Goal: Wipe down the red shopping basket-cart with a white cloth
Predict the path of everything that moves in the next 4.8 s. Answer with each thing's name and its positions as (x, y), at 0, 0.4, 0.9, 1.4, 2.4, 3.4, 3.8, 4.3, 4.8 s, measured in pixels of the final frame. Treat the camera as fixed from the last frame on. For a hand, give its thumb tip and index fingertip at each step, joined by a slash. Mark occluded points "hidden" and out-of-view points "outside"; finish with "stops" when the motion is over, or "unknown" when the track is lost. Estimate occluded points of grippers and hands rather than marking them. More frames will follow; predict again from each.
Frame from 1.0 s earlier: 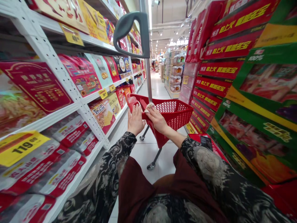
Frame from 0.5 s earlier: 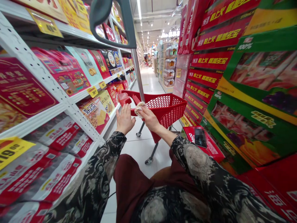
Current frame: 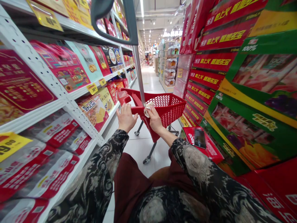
red shopping cart: (157, 113) (155, 111) (155, 110) (154, 111) (150, 112) stops
white cloth: (148, 109) (152, 108) (153, 104) (154, 107) (162, 105) (164, 103) (158, 103) stops
left hand: (137, 113)/(131, 104) (142, 115)/(136, 105) (144, 112)/(140, 103) (143, 112)/(140, 105) (149, 112)/(144, 102) (142, 113)/(139, 101) (149, 113)/(146, 101) (153, 115)/(150, 101) (153, 115)/(150, 101)
right hand: (150, 116)/(145, 108) (154, 114)/(150, 107) (156, 110)/(150, 102) (158, 112)/(151, 104) (165, 111)/(159, 102) (166, 104)/(161, 101) (162, 106)/(156, 101) (162, 106)/(157, 100) (159, 109)/(154, 102)

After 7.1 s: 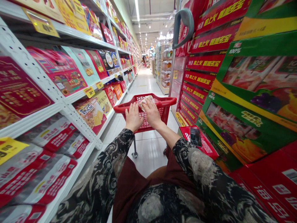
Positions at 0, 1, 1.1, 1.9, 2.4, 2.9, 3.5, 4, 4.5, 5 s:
white cloth: (145, 103) (148, 102) (148, 102) (146, 102) (134, 102) (145, 101) (133, 104) (125, 104) (140, 102) (148, 101)
left hand: (142, 116)/(138, 103) (150, 104)/(146, 97) (152, 104)/(147, 98) (146, 106)/(145, 98) (133, 107)/(134, 99) (143, 107)/(146, 100) (130, 109)/(133, 102) (124, 110)/(125, 103) (138, 109)/(140, 100) (146, 106)/(150, 100)
right hand: (147, 109)/(141, 103) (147, 110)/(149, 97) (149, 111)/(151, 99) (154, 112)/(150, 100) (155, 113)/(151, 100) (156, 112)/(153, 100) (157, 113)/(154, 100) (158, 114)/(156, 99) (158, 114)/(155, 100) (163, 111)/(162, 99)

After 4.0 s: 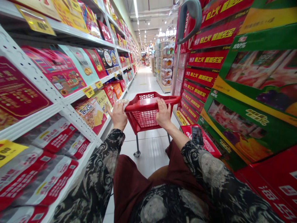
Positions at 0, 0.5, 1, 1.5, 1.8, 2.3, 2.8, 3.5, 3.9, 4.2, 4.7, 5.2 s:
white cloth: (124, 104) (140, 101) (148, 100) (147, 99) (153, 100) (159, 100) (153, 100) (144, 103) (162, 102) (150, 103) (164, 103) (173, 99)
left hand: (124, 110)/(125, 102) (138, 109)/(141, 100) (147, 106)/(150, 99) (144, 106)/(147, 99) (149, 108)/(153, 100) (155, 106)/(158, 99) (149, 107)/(151, 99) (146, 115)/(140, 101) (148, 115)/(140, 102) (146, 114)/(139, 102) (147, 115)/(140, 103) (143, 116)/(138, 105)
right hand: (159, 113)/(156, 98) (159, 113)/(156, 99) (164, 111)/(162, 98) (163, 112)/(161, 99) (164, 112)/(161, 99) (164, 112)/(161, 99) (164, 113)/(161, 100) (146, 107)/(143, 100) (164, 104)/(163, 96) (155, 110)/(148, 101) (166, 106)/(162, 98) (176, 104)/(172, 97)

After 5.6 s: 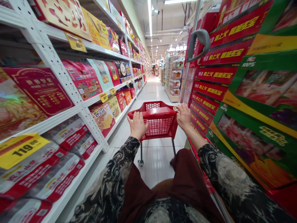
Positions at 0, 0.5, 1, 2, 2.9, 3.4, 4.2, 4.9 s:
white cloth: (176, 109) (169, 109) (162, 110) (154, 117) (157, 114) (159, 113) (152, 115) (157, 116)
left hand: (147, 121)/(142, 112) (149, 124)/(144, 114) (150, 125)/(145, 114) (156, 128)/(151, 116) (155, 126)/(150, 114) (154, 126)/(149, 114) (153, 127)/(150, 114) (166, 116)/(163, 109)
right hand: (178, 113)/(174, 107) (173, 114)/(168, 106) (167, 116)/(161, 109) (160, 121)/(153, 114) (162, 119)/(155, 113) (163, 118)/(156, 112) (158, 121)/(151, 114) (155, 125)/(157, 109)

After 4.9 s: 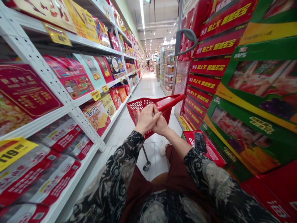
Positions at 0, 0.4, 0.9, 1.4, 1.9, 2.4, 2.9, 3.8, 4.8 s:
red shopping cart: (151, 116) (150, 116) (149, 116) (149, 116) (148, 117) (146, 118) (147, 118) (147, 118) (141, 119)
white cloth: (150, 113) (153, 113) (144, 115) (146, 112) (148, 114) (152, 114) (149, 115) (163, 114) (152, 115)
left hand: (159, 112)/(156, 105) (153, 117)/(153, 108) (140, 117)/(141, 109) (147, 116)/(147, 109) (149, 116)/(148, 112) (152, 118)/(152, 110) (150, 118)/(151, 111) (163, 119)/(164, 111) (152, 117)/(153, 112)
right hand: (148, 121)/(149, 105) (158, 116)/(154, 105) (156, 117)/(152, 107) (157, 118)/(151, 109) (161, 113)/(158, 106) (163, 111)/(159, 106) (166, 112)/(161, 110) (171, 112)/(166, 108) (169, 114)/(166, 112)

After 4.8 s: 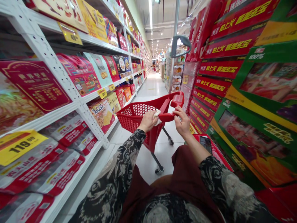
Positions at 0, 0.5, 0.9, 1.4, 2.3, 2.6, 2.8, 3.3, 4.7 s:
red shopping cart: (146, 119) (146, 121) (145, 123) (144, 124) (142, 121) stops
white cloth: (157, 116) (162, 116) (163, 116) (150, 122) (160, 118) (153, 115) (156, 117) (160, 123) (157, 122)
left hand: (157, 118)/(158, 113) (161, 119)/(160, 112) (162, 119)/(162, 112) (150, 124)/(150, 117) (158, 122)/(159, 115) (152, 120)/(151, 111) (156, 120)/(154, 111) (159, 117)/(159, 114) (151, 137)/(153, 125)
right hand: (176, 116)/(172, 113) (179, 113)/(175, 108) (178, 113)/(174, 110) (179, 113)/(175, 109) (172, 110)/(169, 107) (173, 110)/(170, 106) (159, 118)/(158, 110) (161, 119)/(161, 117) (160, 130)/(155, 128)

